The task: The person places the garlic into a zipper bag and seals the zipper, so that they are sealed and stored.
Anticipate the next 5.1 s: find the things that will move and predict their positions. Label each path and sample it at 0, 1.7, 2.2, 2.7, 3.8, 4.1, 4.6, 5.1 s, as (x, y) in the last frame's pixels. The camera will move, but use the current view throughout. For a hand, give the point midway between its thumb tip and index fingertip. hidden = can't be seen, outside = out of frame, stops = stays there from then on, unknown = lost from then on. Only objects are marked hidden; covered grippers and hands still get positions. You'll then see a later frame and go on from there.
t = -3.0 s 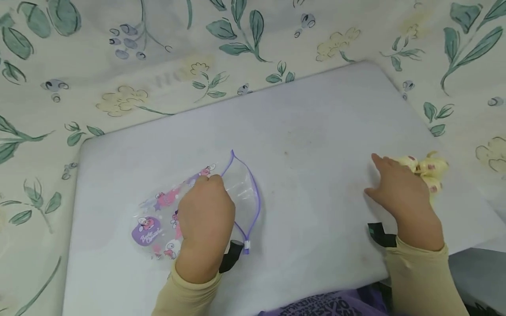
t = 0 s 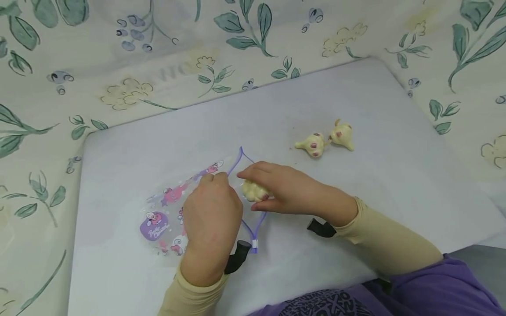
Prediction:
pale garlic bulb with purple spots: (254, 190) hidden hidden (176, 219) stops
left hand: (212, 189) (226, 196) (228, 197) (212, 193) (213, 185) stops

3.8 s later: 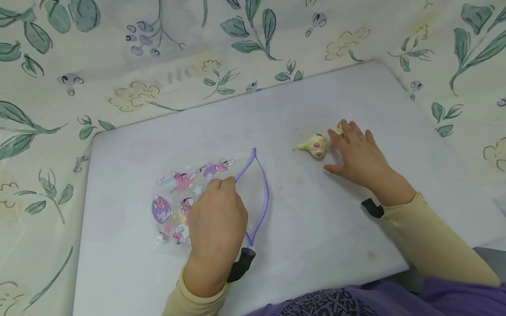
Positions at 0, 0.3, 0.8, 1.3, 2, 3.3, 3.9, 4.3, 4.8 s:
pale garlic bulb with purple spots: (342, 131) (342, 131) (345, 134) (341, 140) (324, 153) (281, 167) (248, 195) (241, 201) hidden
pale garlic bulb with purple spots: (316, 146) (316, 146) (316, 146) (316, 146) (304, 154) stops
left hand: (220, 186) (219, 187) (221, 188) (221, 188) (222, 188) (220, 193) (221, 194) (225, 195) (228, 198)
right hand: (313, 149) (318, 152) (325, 141) (323, 141) (305, 153) (270, 170) (245, 199) (237, 207) (235, 209)

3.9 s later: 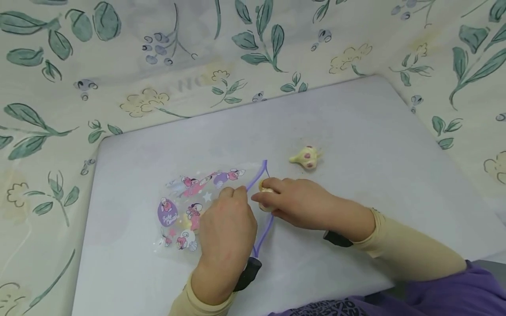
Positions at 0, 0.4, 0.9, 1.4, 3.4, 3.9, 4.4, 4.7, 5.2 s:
clear printed zipper bag with purple zip: (212, 211) (214, 212) (221, 213) (223, 214) (234, 222) stops
pale garlic bulb with purple spots: (266, 196) (256, 201) hidden hidden hidden hidden hidden hidden hidden
left hand: (230, 198) (234, 199) (237, 202) (238, 203) (258, 213) (254, 210) (255, 213) (255, 212) (252, 210)
right hand: (252, 204) (244, 212) (241, 214) (226, 221) (238, 223) (254, 227) (259, 231) (270, 222) (289, 165)

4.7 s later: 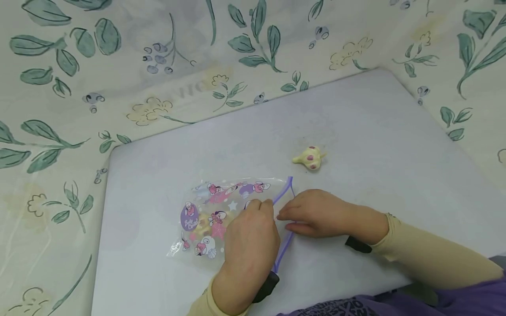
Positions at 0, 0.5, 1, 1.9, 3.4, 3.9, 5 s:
pale garlic bulb with purple spots: (311, 158) (311, 158) (310, 157) (296, 152) (297, 189) (289, 206) (276, 220)
right hand: (272, 222) (289, 165) (306, 162) (277, 153) (278, 195) (270, 214) (259, 230)

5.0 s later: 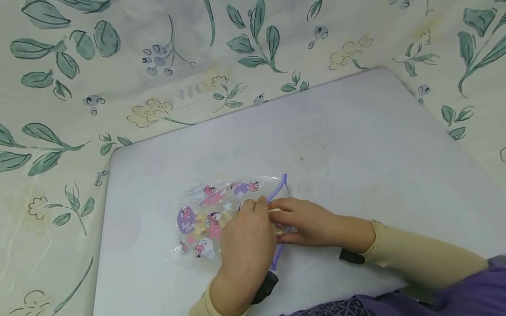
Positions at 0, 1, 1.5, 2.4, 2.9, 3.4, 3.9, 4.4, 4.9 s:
clear printed zipper bag with purple zip: (228, 220) (234, 225) stops

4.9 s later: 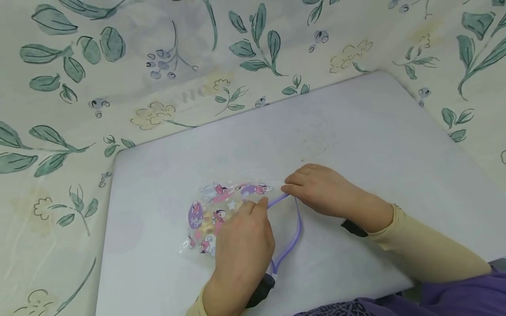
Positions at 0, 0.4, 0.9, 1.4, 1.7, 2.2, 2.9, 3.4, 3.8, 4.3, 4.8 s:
clear printed zipper bag with purple zip: (239, 224) (240, 225) (269, 225) (279, 197) (284, 214) (272, 223) (263, 218) (265, 223) (268, 225) (236, 227) (226, 215)
left hand: (252, 206) (247, 204) (254, 230) (225, 226) (207, 202) (208, 203) (201, 203) (202, 206) (209, 207) (163, 206) unknown
right hand: (278, 189) (279, 189) (303, 175) (328, 135) (314, 117) (204, 197) (193, 200) (200, 200) (211, 202) (241, 190) (279, 168)

